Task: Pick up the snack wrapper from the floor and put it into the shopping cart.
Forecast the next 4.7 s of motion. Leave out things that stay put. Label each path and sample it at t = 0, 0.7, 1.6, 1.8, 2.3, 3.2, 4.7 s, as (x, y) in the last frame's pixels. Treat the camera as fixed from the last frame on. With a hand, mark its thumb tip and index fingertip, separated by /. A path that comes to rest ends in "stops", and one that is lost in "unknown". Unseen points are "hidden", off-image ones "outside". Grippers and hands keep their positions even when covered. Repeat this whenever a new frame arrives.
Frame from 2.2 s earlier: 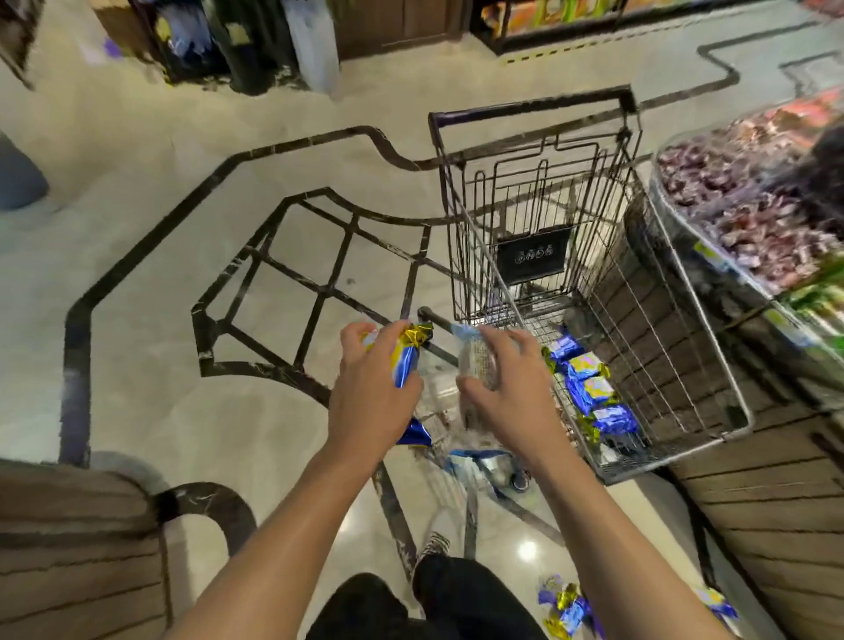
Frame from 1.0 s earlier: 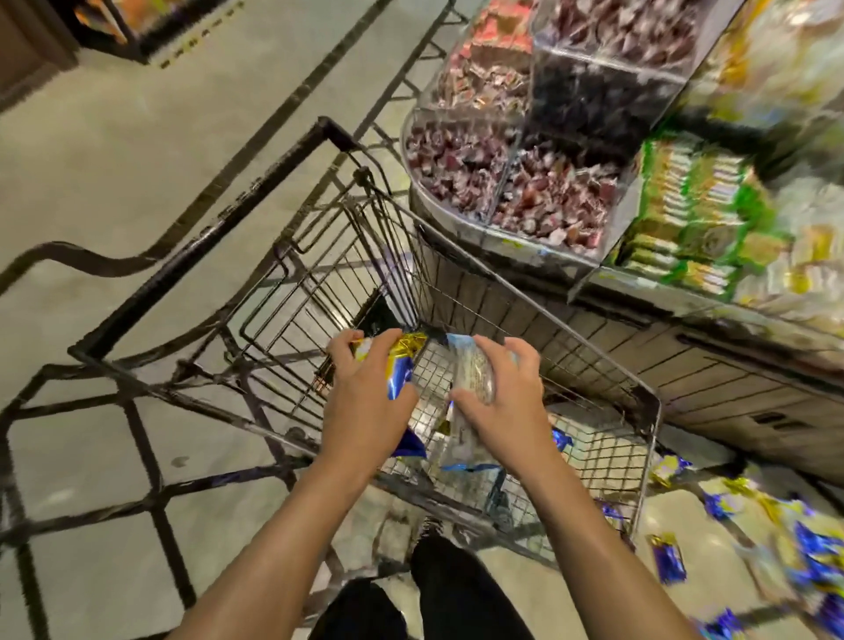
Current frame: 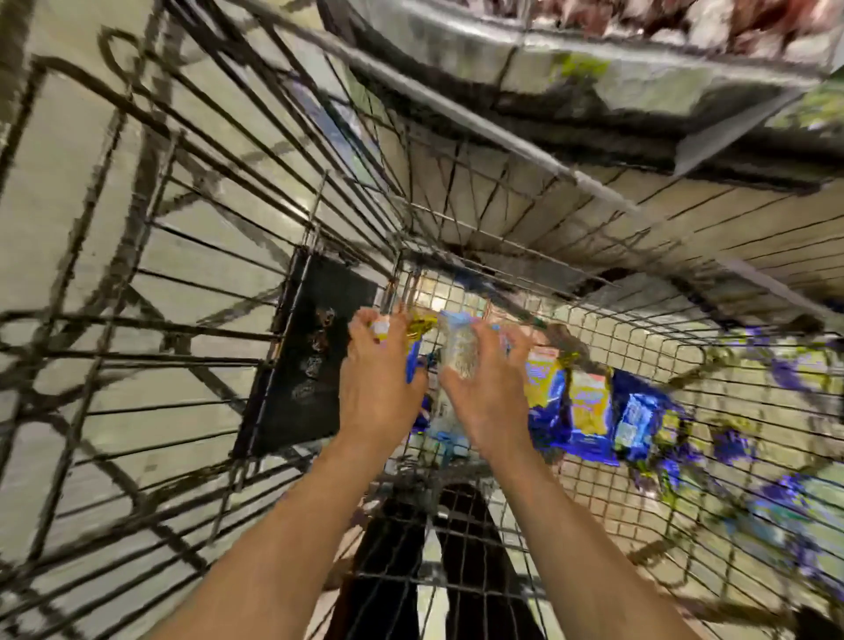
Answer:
blue and yellow snack packet: (410, 350) (410, 350) (396, 363) stops
left hand: (421, 368)/(406, 316) (419, 361)/(414, 323) (571, 564)/(578, 476) outside outside outside outside
right hand: (443, 366)/(470, 319) (446, 356)/(462, 322) (685, 582)/(725, 514) outside outside outside outside

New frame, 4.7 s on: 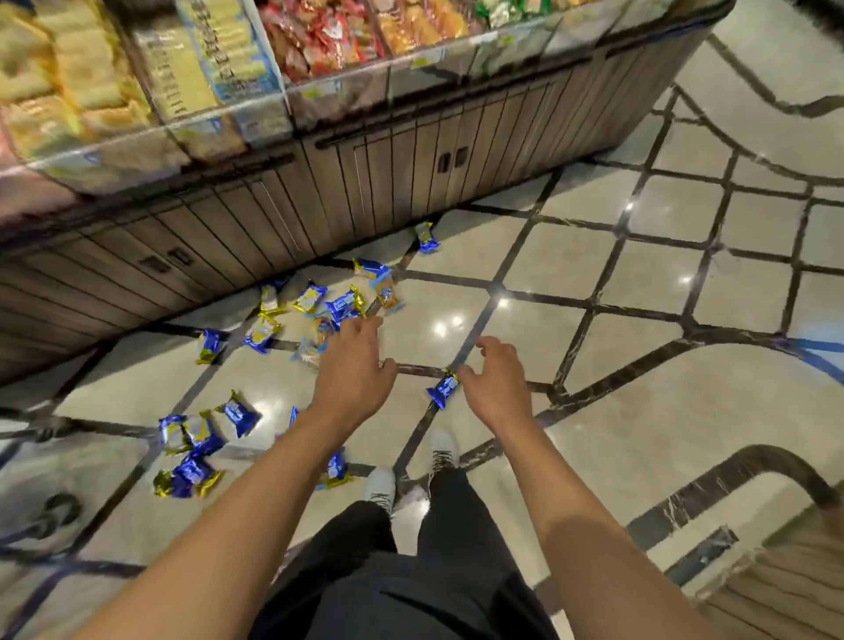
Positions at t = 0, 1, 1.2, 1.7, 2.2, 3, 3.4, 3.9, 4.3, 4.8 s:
blueberry bread packet: hidden (296, 458) (296, 458) (296, 458) (297, 459) (209, 485) (33, 631) outside outside outside
blue and yellow snack packet: hidden (297, 427) (297, 427) (297, 427) (294, 429) (242, 443) (102, 518) outside outside outside
left hand: (388, 360)/(377, 321) (257, 464)/(231, 459) (278, 462)/(257, 461) (314, 461)/(298, 447) (320, 459)/(305, 447) (244, 483)/(222, 468) (112, 594)/(64, 584) outside outside outside
right hand: (462, 363)/(476, 338) (269, 417)/(259, 400) (285, 429)/(274, 417) (304, 437)/(286, 425) (307, 433)/(286, 426) (261, 449)/(229, 437) (140, 522)/(86, 501) outside outside outside

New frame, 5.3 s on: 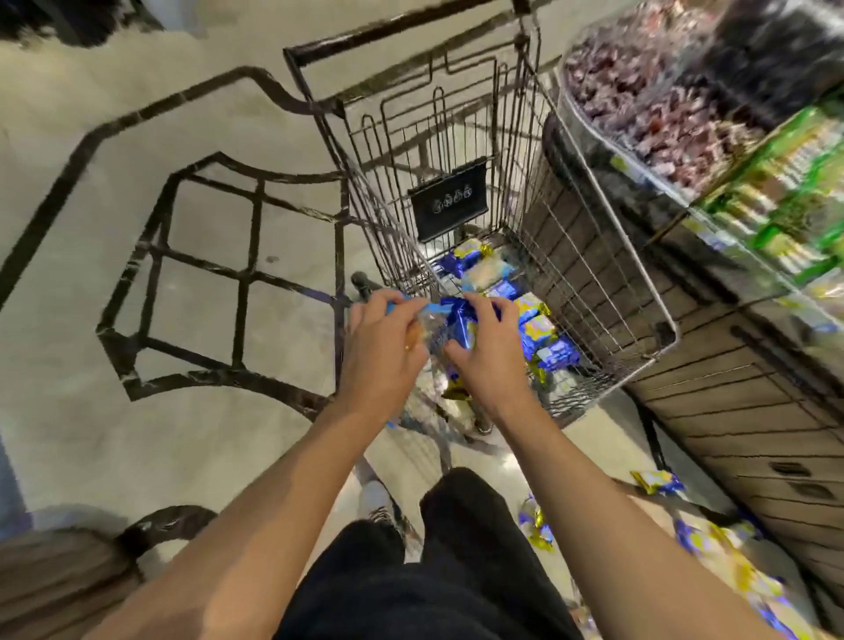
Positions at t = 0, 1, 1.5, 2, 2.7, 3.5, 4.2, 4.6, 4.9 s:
blueberry bread packet: (410, 333) (530, 230) (557, 303) (566, 340) (551, 339) stops
blue and yellow snack packet: (462, 330) (571, 273) (579, 343) (574, 362) hidden hidden (572, 368) stops
left hand: (419, 339)/(422, 293) (541, 230)/(548, 218) (568, 304)/(574, 294) (573, 335)/(573, 323) (565, 297)/(579, 290) (618, 379)/(685, 370) outside outside outside
right hand: (449, 346)/(466, 295) (561, 269)/(593, 254) (570, 335)/(601, 334) (566, 351)/(595, 347) (583, 314)/(603, 317) (649, 440)/(727, 455) outside outside outside

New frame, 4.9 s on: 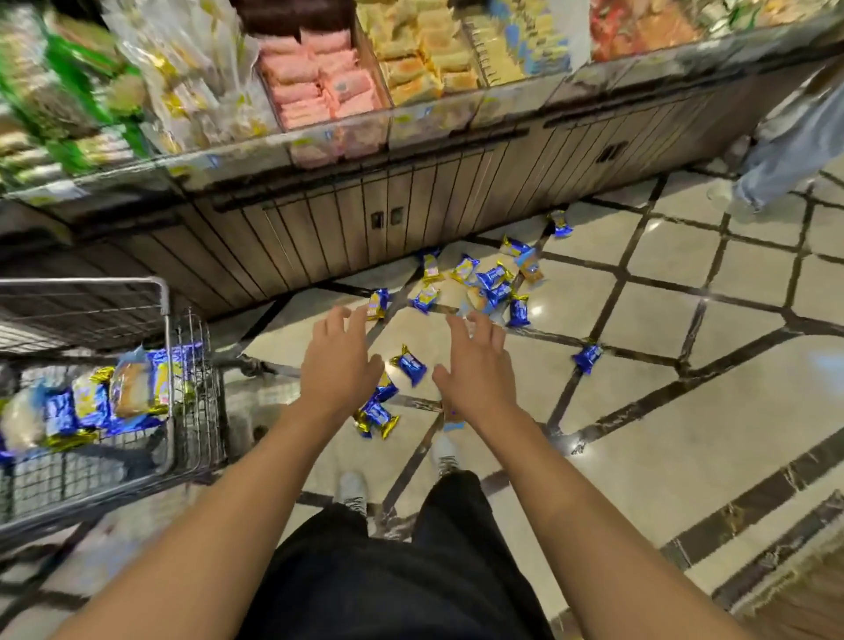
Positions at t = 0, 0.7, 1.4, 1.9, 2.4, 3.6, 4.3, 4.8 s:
blue and yellow snack packet: hidden (384, 367) (384, 367) (384, 366) (387, 352) outside outside outside
blue and yellow snack packet: (410, 366) (410, 366) (410, 366) (404, 363) (409, 352) (116, 419) outside outside
left hand: (376, 357)/(363, 306) (398, 349)/(381, 322) (394, 375)/(379, 357) (390, 387)/(385, 367) (390, 374)/(382, 348) (106, 510)/(18, 483) outside outside
right hand: (439, 362)/(453, 312) (430, 337)/(427, 308) (402, 372)/(396, 349) (414, 377)/(399, 359) (409, 360)/(401, 336) (138, 432)/(89, 375) outside outside

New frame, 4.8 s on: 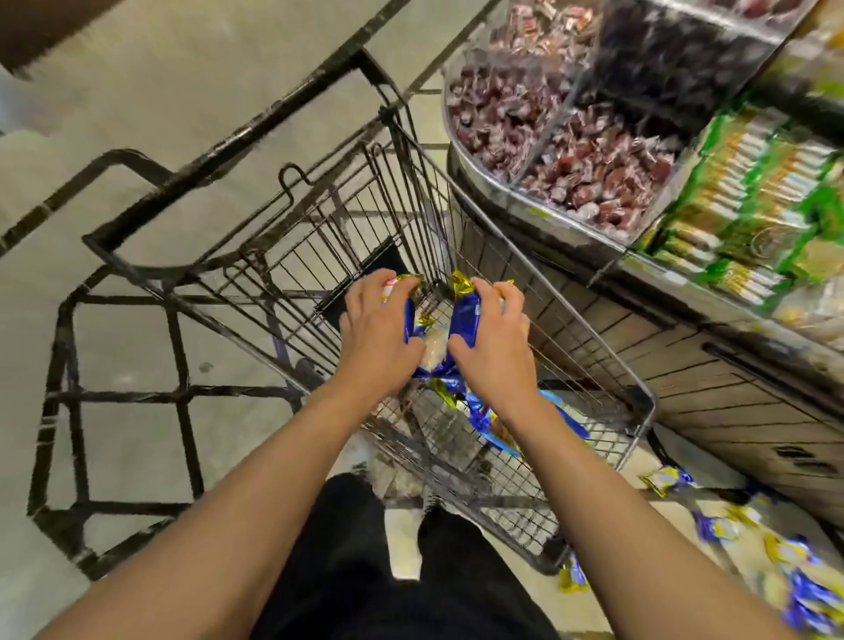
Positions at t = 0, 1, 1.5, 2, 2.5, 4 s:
blue and yellow snack packet: (404, 314) (424, 317) (422, 332) (418, 334) stops
blue and yellow snack packet: (466, 319) (452, 336) (453, 354) stops
left hand: (413, 339)/(410, 278) (429, 325)/(436, 301) (422, 347)/(437, 322) (418, 327)/(438, 304) (537, 430)/(584, 400) outside
right hand: (458, 335)/(478, 280) (440, 334)/(468, 316) (436, 352)/(463, 333) (467, 350)/(488, 333) (587, 502)/(641, 470) outside

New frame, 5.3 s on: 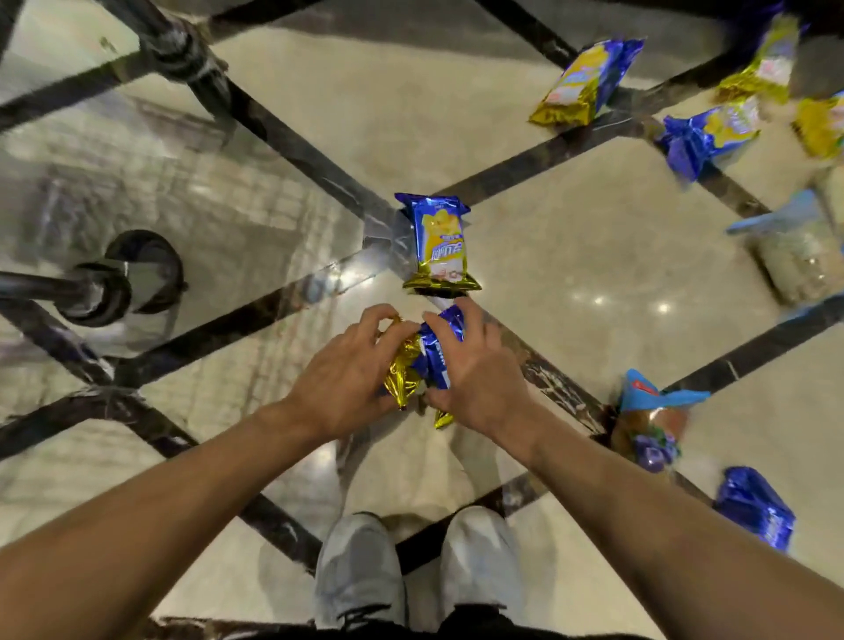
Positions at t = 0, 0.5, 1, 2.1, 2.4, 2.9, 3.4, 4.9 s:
blue and yellow snack packet: (400, 367) (418, 349) (409, 318) hidden hidden hidden hidden hidden
blue and yellow snack packet: (442, 356) (453, 348) (484, 328) hidden hidden hidden hidden hidden
left hand: (410, 402)/(416, 325) (424, 374)/(427, 318) (428, 329)/(395, 251) unknown
right hand: (424, 399)/(430, 316) (431, 372)/(433, 312) (475, 341)/(485, 272) unknown

